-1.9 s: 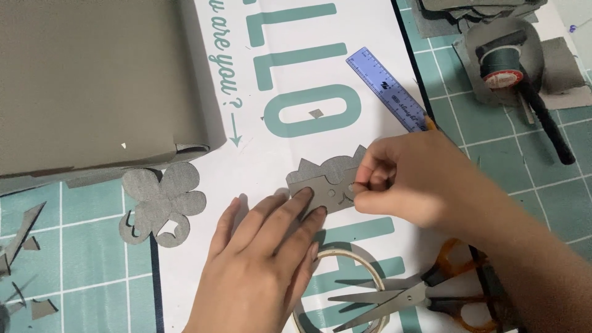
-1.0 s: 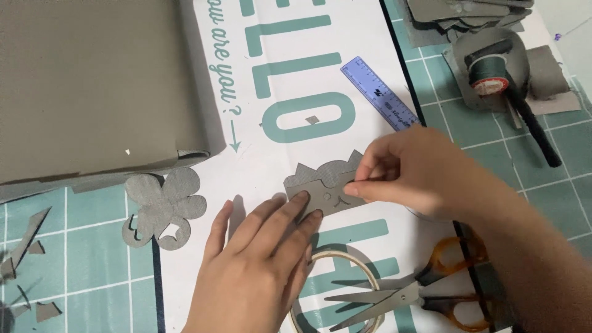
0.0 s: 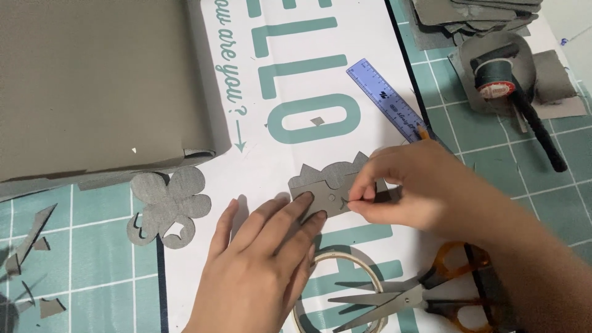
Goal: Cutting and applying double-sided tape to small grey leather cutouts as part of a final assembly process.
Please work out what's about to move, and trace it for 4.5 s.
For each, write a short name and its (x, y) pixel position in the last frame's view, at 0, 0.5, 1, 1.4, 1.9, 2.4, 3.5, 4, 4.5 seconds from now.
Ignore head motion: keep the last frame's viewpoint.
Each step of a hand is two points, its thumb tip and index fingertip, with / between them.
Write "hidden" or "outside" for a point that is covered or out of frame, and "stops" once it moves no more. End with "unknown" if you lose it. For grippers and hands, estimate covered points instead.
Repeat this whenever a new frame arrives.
left hand: (311, 242)/(320, 217) (311, 243)/(321, 215) (312, 243)/(321, 216) (302, 246)/(313, 233) (320, 243)/(330, 217) (325, 211)/(322, 206) (323, 207)/(324, 202) stops
right hand: (356, 213)/(353, 215) (353, 214)/(357, 214) (353, 214)/(353, 214) (412, 128)/(401, 136) (361, 200)/(358, 191) (360, 199)/(364, 199) (357, 190)/(359, 195) stops

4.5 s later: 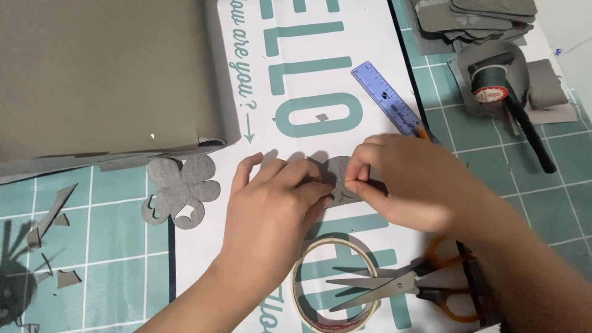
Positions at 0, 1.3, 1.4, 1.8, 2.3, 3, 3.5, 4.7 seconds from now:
orange-handled scissors: (401, 286) (401, 286) (401, 286) (401, 286) (401, 286) (401, 286) (395, 273) outside
roll of double-sided tape: (336, 284) (336, 284) (336, 284) (336, 284) (336, 284) (334, 284) (337, 281) (376, 324)
left hand: (323, 195)/(327, 191) (325, 215)/(318, 174) (323, 217)/(317, 175) (322, 208)/(319, 184) (318, 194)/(320, 179) (323, 259)/(291, 260) (322, 259)/(302, 267) (351, 295)/(359, 295)
right hand: (354, 185)/(357, 190) (382, 200)/(372, 164) (382, 202)/(370, 169) (362, 210)/(365, 199) (357, 213)/(361, 211) (429, 284)/(429, 257) (453, 299)/(449, 262) outside

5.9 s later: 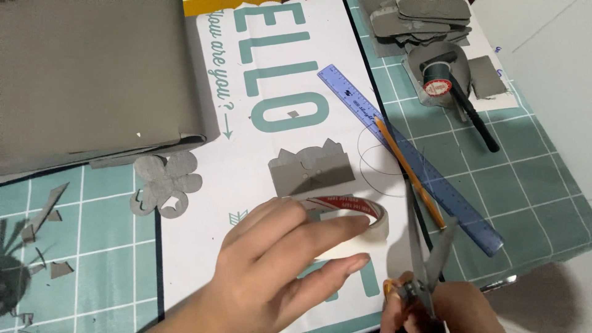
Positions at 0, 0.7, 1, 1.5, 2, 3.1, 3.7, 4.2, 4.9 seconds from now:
orange-handled scissors: (424, 289) (381, 287) (381, 281) (383, 271) (378, 267) (427, 248) (402, 257) (404, 229) (396, 226)
roll of double-sided tape: (340, 227) (336, 223) (336, 219) (332, 213) (327, 211) (342, 256) stops
left hand: (360, 260)/(359, 222) (366, 271)/(359, 238) (368, 266)/(356, 234) (364, 256)/(352, 225) (363, 253)/(345, 222) (338, 300)/(335, 301) (363, 254)/(366, 258) (298, 174)/(320, 171) (304, 173)/(327, 170)
right hand: (369, 324)/(362, 328) (378, 308)/(385, 312) (371, 314)/(378, 315) (369, 315)/(371, 305) (346, 309)/(362, 299) (465, 279)/(480, 219) (448, 287)/(446, 230) (453, 257)/(432, 199) (342, 177)/(334, 166)

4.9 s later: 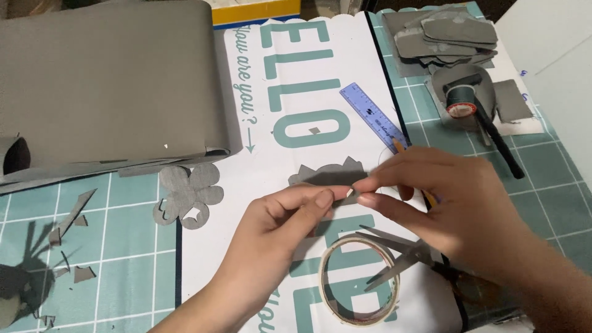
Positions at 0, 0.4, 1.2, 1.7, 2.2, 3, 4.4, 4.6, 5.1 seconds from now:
tiny grey leather mouth cutout: hidden hidden (334, 195) (336, 203) (343, 197) (349, 204) stops
small white snippet of tape: (350, 192) (338, 171) (340, 166) (338, 174) (343, 194) (348, 206) (347, 198) stops
left hand: (328, 195)/(350, 191) (317, 183)/(340, 177) (332, 201)/(323, 193) (330, 202)/(320, 209) (331, 194)/(327, 194) (330, 191)/(329, 200) (330, 193)/(328, 198) (329, 195)/(328, 199) (344, 200)/(331, 192)
right hand: (367, 201)/(359, 189) (342, 175)/(342, 175) (350, 168)/(350, 172) (344, 174)/(346, 177) (350, 189)/(342, 197) (353, 200)/(354, 207) (349, 195)/(346, 206) (354, 196)/(348, 204) (354, 198)/(357, 202)

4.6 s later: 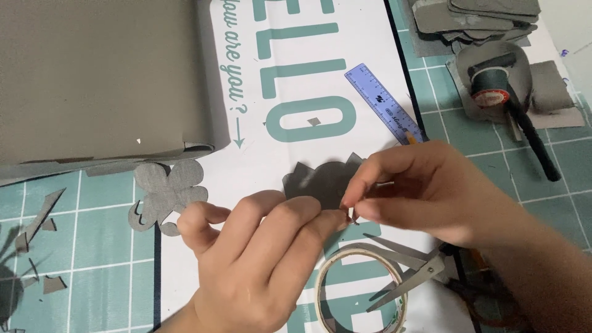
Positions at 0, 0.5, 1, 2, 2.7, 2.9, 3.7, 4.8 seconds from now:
tiny grey leather mouth cutout: (352, 217) (352, 214) (340, 203) (342, 210) (341, 207) (341, 209) (342, 208) (360, 235)
small white snippet of tape: (351, 213) (354, 211) (344, 202) (346, 210) (343, 204) (343, 205) (345, 203) (361, 234)
left hand: (325, 211)/(325, 212) (345, 213)/(330, 201) (334, 207)/(332, 214) (333, 208)/(331, 222) (330, 205)/(331, 216) (332, 207)/(332, 219) (330, 207)/(330, 214) (349, 231)/(349, 238)
right hand: (357, 206)/(350, 214) (357, 209)/(362, 214) (349, 204)/(347, 190) (352, 196)/(362, 213) (350, 205)/(357, 197) (350, 200)/(357, 201) (363, 200)/(368, 209) (364, 232)/(374, 235)

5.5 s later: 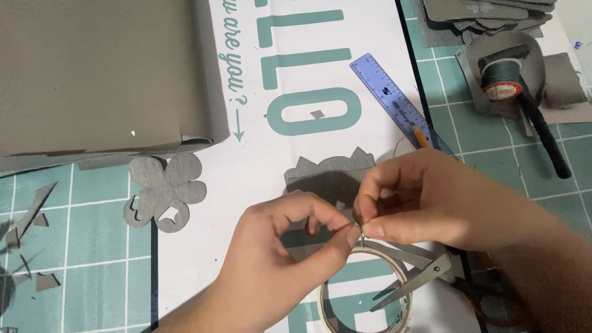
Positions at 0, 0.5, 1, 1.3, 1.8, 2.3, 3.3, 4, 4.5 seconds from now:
tiny grey leather mouth cutout: (362, 235) (362, 233) (359, 224) (358, 212) (345, 195) (339, 191) (345, 188) (350, 194) (352, 192)
small white snippet of tape: (362, 231) (365, 229) (357, 218) (354, 209) (348, 195) (341, 189) (346, 195) hidden hidden
left hand: (351, 233)/(351, 239) (350, 230)/(350, 239) (346, 224)/(346, 236) (345, 213)/(341, 221) (340, 211)/(340, 199) (331, 199)/(334, 195) (336, 207)/(345, 195) (342, 209)/(350, 201) (342, 210)/(347, 197)
right hand: (365, 232)/(377, 234) (363, 213)/(366, 211) (360, 223)/(368, 240) (362, 211)/(368, 217) (367, 184)/(370, 214) (346, 194)/(354, 193) (348, 190)/(365, 189) (352, 187)/(364, 191) (368, 179)/(367, 188)

